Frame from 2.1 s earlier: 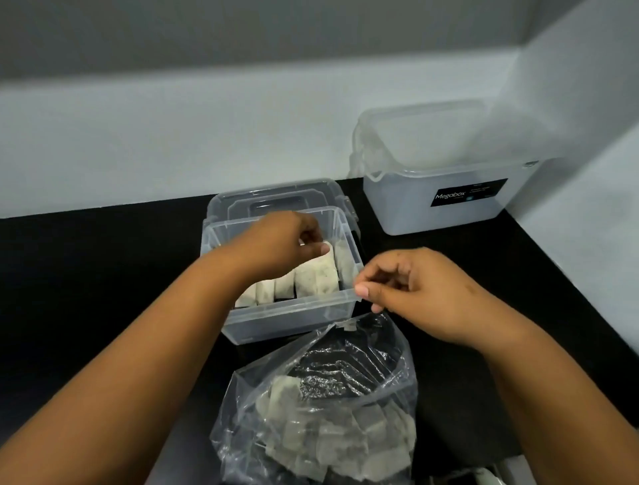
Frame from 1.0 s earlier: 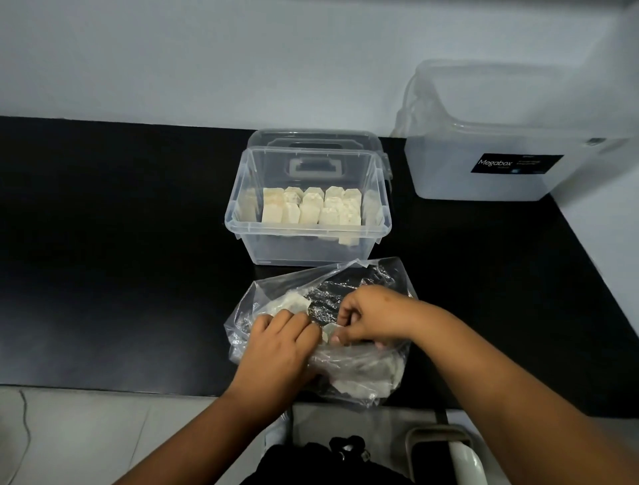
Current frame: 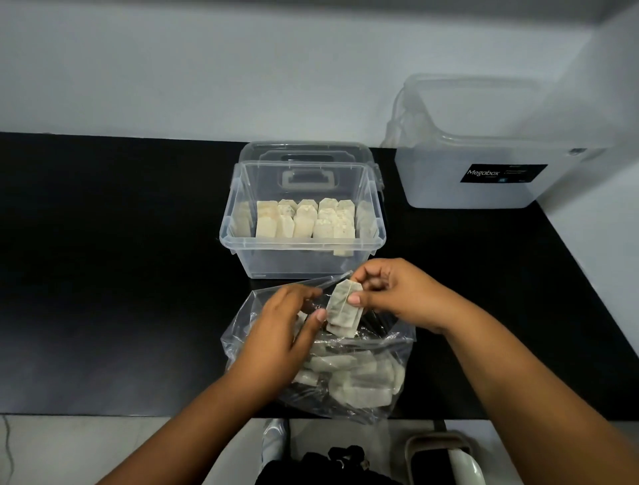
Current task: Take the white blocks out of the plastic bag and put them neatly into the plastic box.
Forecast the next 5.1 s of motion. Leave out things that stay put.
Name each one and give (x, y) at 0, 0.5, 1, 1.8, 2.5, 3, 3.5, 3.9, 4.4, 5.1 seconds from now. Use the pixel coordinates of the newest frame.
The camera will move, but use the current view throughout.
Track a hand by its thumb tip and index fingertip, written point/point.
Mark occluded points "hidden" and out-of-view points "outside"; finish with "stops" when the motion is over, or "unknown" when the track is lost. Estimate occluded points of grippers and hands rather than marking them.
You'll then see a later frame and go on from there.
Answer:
clear plastic bag: (321, 352) (327, 345) (327, 345) (327, 345) (327, 345) (327, 345) (332, 350) (333, 351) (332, 340) (332, 340)
white tea bag: (344, 303) (333, 223) (328, 187) (321, 241) (321, 245) (321, 245) (321, 245) (321, 245) (321, 245) hidden
white tea bag: (342, 325) (325, 249) (271, 185) (300, 215) (299, 236) (298, 242) (298, 242) (298, 242) (298, 242) hidden
white tea bag: hidden hidden hidden hidden hidden hidden (285, 326) (293, 326) (324, 298) (304, 212)
white tea bag: hidden hidden hidden hidden hidden hidden hidden (282, 323) (306, 288) (287, 234)
left hand: (329, 309)/(325, 288) (321, 255)/(320, 239) (279, 205)/(279, 177) (298, 214)/(298, 210) (299, 223)/(293, 212) (297, 285)/(293, 284) (277, 369)/(268, 314) (278, 366)/(269, 313) (287, 308)/(289, 287) (286, 224)/(295, 226)
right hand: (348, 300)/(347, 292) (345, 212)/(341, 211) (335, 175)/(335, 176) (334, 221)/(331, 222) (321, 206)/(331, 205) (327, 317)/(324, 317) (283, 328)/(286, 311) (296, 327)/(296, 310) (332, 293)/(331, 279) (318, 204)/(321, 196)

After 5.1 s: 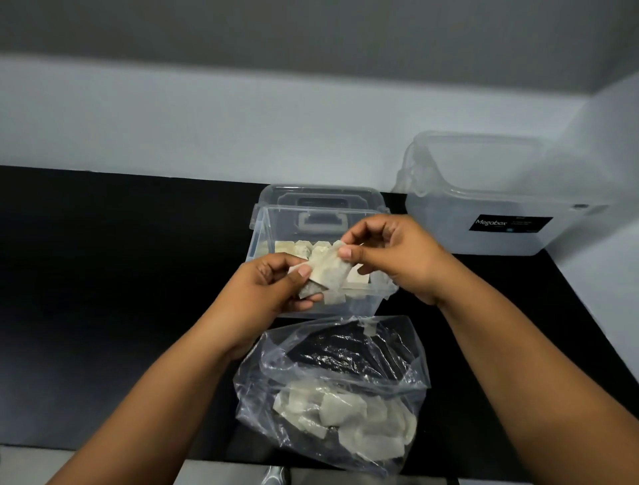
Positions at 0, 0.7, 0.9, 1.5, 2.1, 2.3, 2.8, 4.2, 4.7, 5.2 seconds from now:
white tea bag: (330, 266) (300, 270) (303, 277) (298, 274) (298, 274) hidden hidden hidden hidden hidden
white tea bag: (310, 281) (262, 234) (266, 236) (281, 231) (303, 281) (305, 298) (302, 287) stops
left hand: (308, 271)/(316, 273) (251, 229)/(252, 225) (253, 229)/(253, 225) (266, 223)/(263, 217) (257, 241)/(252, 227) (257, 241)/(253, 228) (262, 241)/(253, 226) (324, 426)/(330, 413) (317, 425)/(326, 420) (326, 434)/(327, 415)
right hand: (338, 254)/(342, 247) (308, 267)/(305, 266) (316, 275)/(309, 273) (289, 188)/(285, 206) (292, 250)/(291, 251) (297, 267)/(291, 271) (293, 260)/(293, 256) (346, 407)/(361, 405) (353, 422)/(360, 412) (359, 376)/(365, 370)

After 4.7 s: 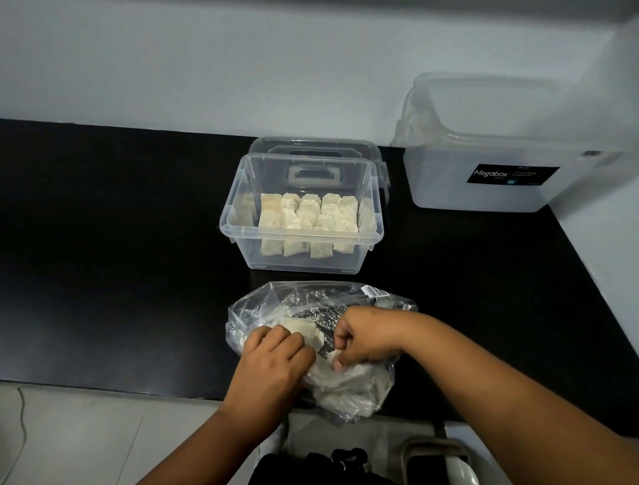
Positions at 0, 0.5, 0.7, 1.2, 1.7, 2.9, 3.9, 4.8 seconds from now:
white tea bag: hidden (345, 324) (355, 305) (346, 310) (348, 308) (273, 234) (265, 237) (265, 237)
white tea bag: hidden (329, 346) (329, 318) (315, 313) (319, 293) (246, 171) (328, 219) (346, 246)
white tea bag: hidden (362, 346) (363, 330) (343, 333) (339, 330) stops
left hand: (295, 367)/(303, 363) (304, 376)/(305, 359) (330, 386)/(313, 351) (315, 316)/(314, 307) (319, 292)/(314, 280) (249, 156)/(252, 155) (331, 205)/(335, 203) (353, 163)/(353, 156)
right hand: (331, 366)/(339, 357) (338, 323)/(345, 318) (344, 300)/(350, 299) (340, 301)/(341, 291) (342, 293)/(339, 291) (280, 220)/(278, 219) (364, 183)/(378, 177) (353, 202)/(358, 201)

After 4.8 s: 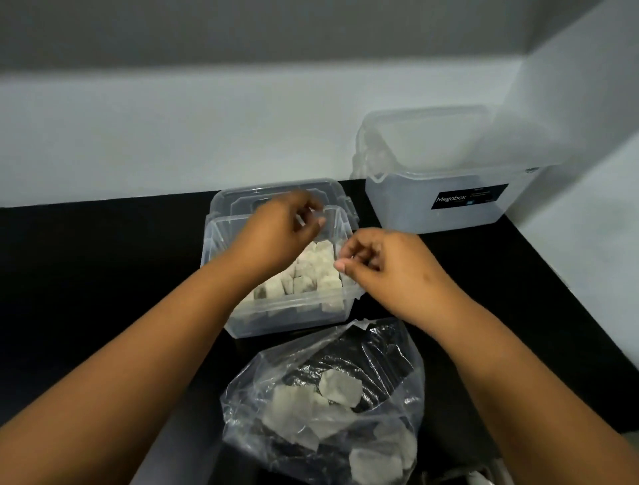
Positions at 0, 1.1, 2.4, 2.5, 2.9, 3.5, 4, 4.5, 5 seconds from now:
white tea bag: (340, 387) (342, 381) (322, 260) (309, 253) (302, 299) (328, 289) hidden hidden hidden
white tea bag: hidden (338, 425) (281, 277) (271, 260) (269, 263) (281, 287) (280, 297) (281, 302) (281, 308)
left hand: (325, 219)/(323, 210) (339, 426)/(340, 390) (284, 263)/(280, 259) (274, 248)/(269, 242) (270, 258)/(267, 249) (282, 291)/(284, 278) (284, 284)/(280, 278) (285, 281)/(290, 273) (287, 440)/(293, 402)
right hand: (334, 263)/(338, 260) (337, 372)/(320, 364) (324, 246)/(326, 244) (310, 239)/(313, 239) (305, 285)/(301, 282) (323, 266)/(317, 267) (304, 269)/(304, 267) (311, 328)/(311, 323) (315, 377)/(313, 385)

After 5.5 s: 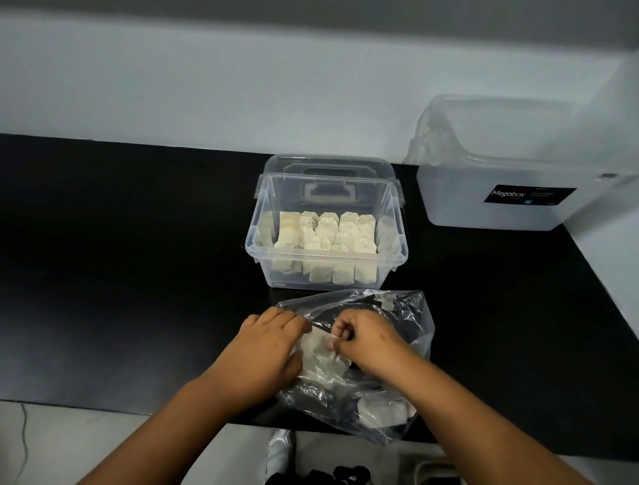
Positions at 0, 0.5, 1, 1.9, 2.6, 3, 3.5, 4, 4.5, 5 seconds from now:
white tea bag: (318, 346) (340, 321) (334, 321) (326, 204) (262, 174) (271, 193) (294, 251) (289, 263) stops
white tea bag: hidden (342, 352) (340, 352) (356, 235) (299, 255) (298, 262) hidden hidden hidden hidden
left hand: (306, 352)/(312, 326) (332, 322)/(326, 319) (324, 319)/(320, 322) (322, 202)/(325, 200) (265, 177)/(267, 175) (278, 197)/(278, 190) (292, 246)/(303, 247) (304, 246)/(299, 243) (339, 187)/(330, 190) (329, 326)/(339, 326)
right hand: (326, 343)/(333, 343) (344, 328)/(353, 325) (347, 358)/(348, 328) (363, 218)/(358, 218) (299, 251)/(295, 248) (305, 249)/(302, 244) (333, 216)/(342, 217) (359, 229)/(365, 231) (354, 317)/(351, 311) (340, 340)/(339, 331)

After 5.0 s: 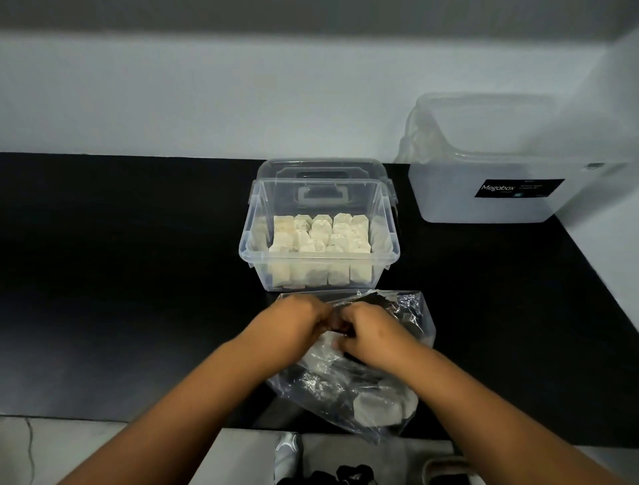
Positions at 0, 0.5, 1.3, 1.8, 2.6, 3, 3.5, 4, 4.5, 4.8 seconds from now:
white tea bag: (327, 347) (332, 342) (350, 243) (333, 232) (340, 267) stops
white tea bag: hidden hidden (326, 355) (326, 355) (326, 355) (326, 355) (326, 355) (326, 358) (336, 308) (346, 294)
left hand: (325, 327)/(335, 326) (320, 339)/(326, 324) (340, 234)/(340, 232) (256, 193)/(250, 177) (259, 208)/(259, 197) (249, 192)/(241, 180) (322, 322)/(324, 314) (317, 358)/(316, 331) (330, 324)/(317, 312) (323, 296)/(325, 292)
right hand: (337, 340)/(336, 331) (349, 339)/(354, 337) (350, 228)/(351, 211) (339, 226)/(336, 222) (344, 263)/(338, 260) (329, 227)/(330, 223) (329, 334)/(328, 331) (325, 345)/(326, 338) (348, 312)/(356, 306) (355, 305)/(366, 298)

